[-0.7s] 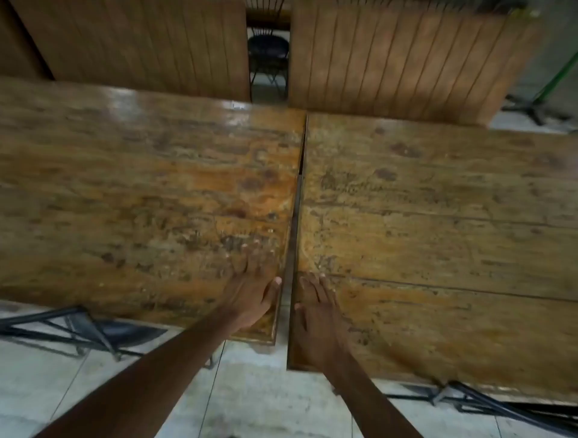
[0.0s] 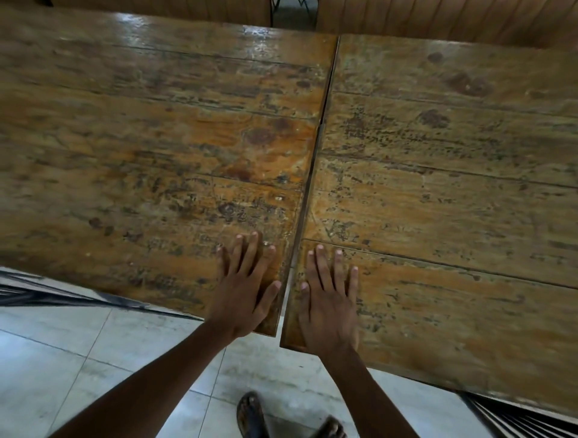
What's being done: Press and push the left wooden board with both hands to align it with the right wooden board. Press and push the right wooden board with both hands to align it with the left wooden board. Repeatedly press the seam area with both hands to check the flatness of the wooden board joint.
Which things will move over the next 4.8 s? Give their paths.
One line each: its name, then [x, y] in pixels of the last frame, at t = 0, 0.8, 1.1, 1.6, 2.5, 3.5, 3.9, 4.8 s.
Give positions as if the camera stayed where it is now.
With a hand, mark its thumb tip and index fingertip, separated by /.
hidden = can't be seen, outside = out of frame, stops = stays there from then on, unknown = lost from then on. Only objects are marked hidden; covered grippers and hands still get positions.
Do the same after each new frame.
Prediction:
worn wooden table with dark stains and a ring mark: [126, 163] [130, 126] [130, 126] [130, 126] [130, 126] outside outside outside
left hand: [277, 280]/[271, 246] [240, 282]/[241, 237] outside outside outside outside outside outside
right hand: [306, 282]/[315, 252] [261, 275]/[273, 235] outside outside outside outside stops

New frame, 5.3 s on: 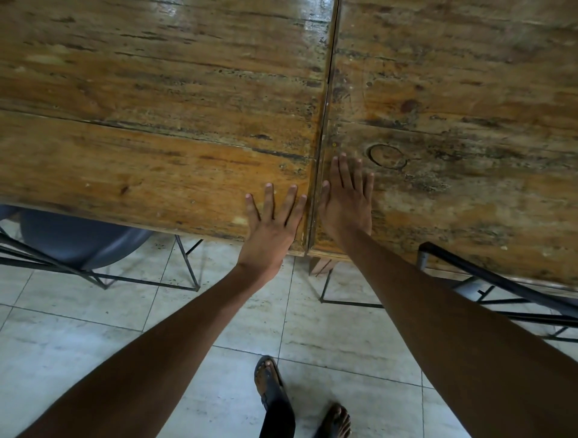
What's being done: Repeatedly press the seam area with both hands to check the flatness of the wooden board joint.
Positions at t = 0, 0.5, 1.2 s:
worn wooden table with dark stains and a ring mark: [492, 122] [489, 118] outside
left hand: [276, 247]/[299, 193] [284, 245]/[300, 191] [250, 238]/[246, 163]
right hand: [329, 181]/[340, 158] [328, 180]/[339, 157] [274, 198]/[290, 159]

